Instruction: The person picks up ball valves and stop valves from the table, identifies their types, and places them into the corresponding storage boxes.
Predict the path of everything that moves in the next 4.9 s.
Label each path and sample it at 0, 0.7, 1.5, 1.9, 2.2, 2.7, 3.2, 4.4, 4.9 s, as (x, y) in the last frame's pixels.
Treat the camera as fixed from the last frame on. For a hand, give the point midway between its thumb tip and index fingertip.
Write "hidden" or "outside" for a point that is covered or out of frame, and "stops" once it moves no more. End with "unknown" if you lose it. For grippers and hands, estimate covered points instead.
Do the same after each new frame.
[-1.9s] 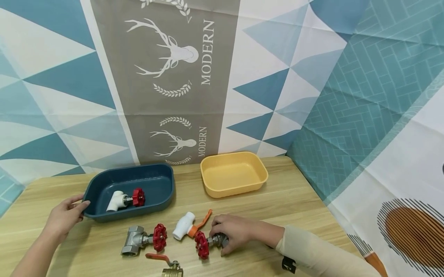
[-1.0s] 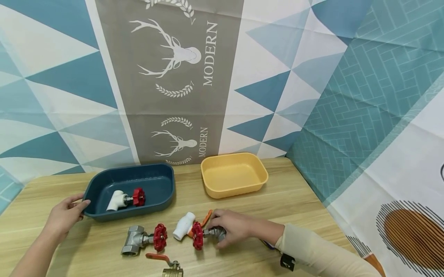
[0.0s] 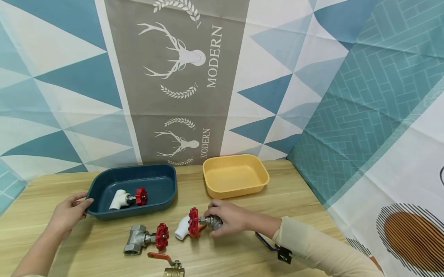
silver stop valve with red handwheel: (206, 222) (203, 214) (197, 206) (194, 201) (192, 197) (189, 194) (187, 191) (183, 186) (176, 184)
right hand: (203, 229) (198, 223) (193, 214) (191, 208) (189, 204) (187, 200) (183, 197) (179, 192) (173, 190)

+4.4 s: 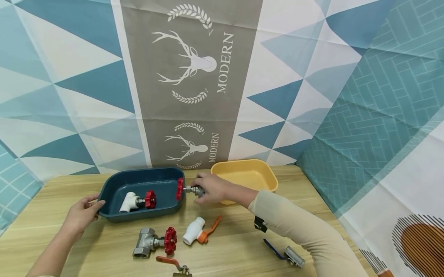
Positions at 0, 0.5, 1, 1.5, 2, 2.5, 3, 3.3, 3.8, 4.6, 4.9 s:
silver stop valve with red handwheel: (191, 190) (186, 187) (182, 187) (178, 184) (175, 183) (173, 181) (170, 181) (169, 179) (165, 180) (160, 179) (158, 178)
right hand: (188, 196) (182, 194) (180, 192) (175, 191) (172, 189) (170, 187) (167, 186) (165, 186) (162, 186) (157, 185) (155, 185)

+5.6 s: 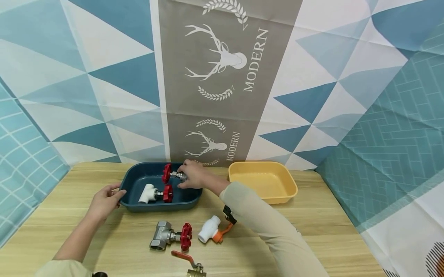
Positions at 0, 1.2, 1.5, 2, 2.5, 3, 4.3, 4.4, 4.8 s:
silver stop valve with red handwheel: (176, 175) (168, 174) (167, 173) (165, 173) (163, 174) (160, 176) stops
right hand: (172, 180) (166, 179) (163, 179) (162, 178) (159, 178) (156, 181) stops

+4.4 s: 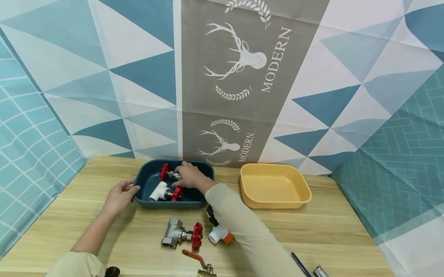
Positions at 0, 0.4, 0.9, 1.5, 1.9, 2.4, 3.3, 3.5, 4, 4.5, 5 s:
silver stop valve with red handwheel: (173, 174) (173, 176) (174, 176) (175, 177) (176, 178) (179, 178) stops
right hand: (168, 179) (168, 181) (169, 182) (172, 181) (174, 180) (180, 180) (201, 190) (203, 195) (193, 213) (183, 226) (177, 229)

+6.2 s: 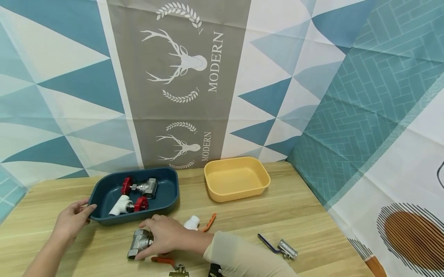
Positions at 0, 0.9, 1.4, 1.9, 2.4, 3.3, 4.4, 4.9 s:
silver stop valve with red handwheel: (148, 242) (147, 242) (147, 243) (149, 242) (150, 241) (151, 234) (154, 222) (155, 216)
right hand: (130, 245) (130, 248) (130, 247) (131, 246) (132, 244) (134, 237) (137, 224) (139, 218)

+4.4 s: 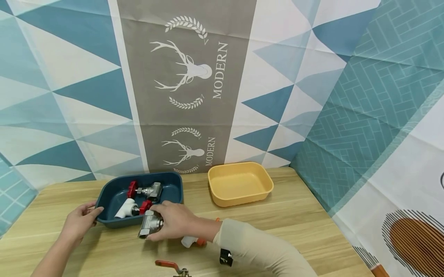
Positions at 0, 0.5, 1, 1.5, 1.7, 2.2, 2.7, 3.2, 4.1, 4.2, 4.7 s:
silver stop valve with red handwheel: (158, 224) (160, 219) (160, 210) (163, 198) (162, 194) (165, 188) (165, 185) (163, 187) (161, 191) stops
right hand: (142, 226) (145, 220) (145, 211) (150, 199) (152, 196) (154, 189) (155, 190) (156, 184) (155, 191) (156, 190) (153, 199)

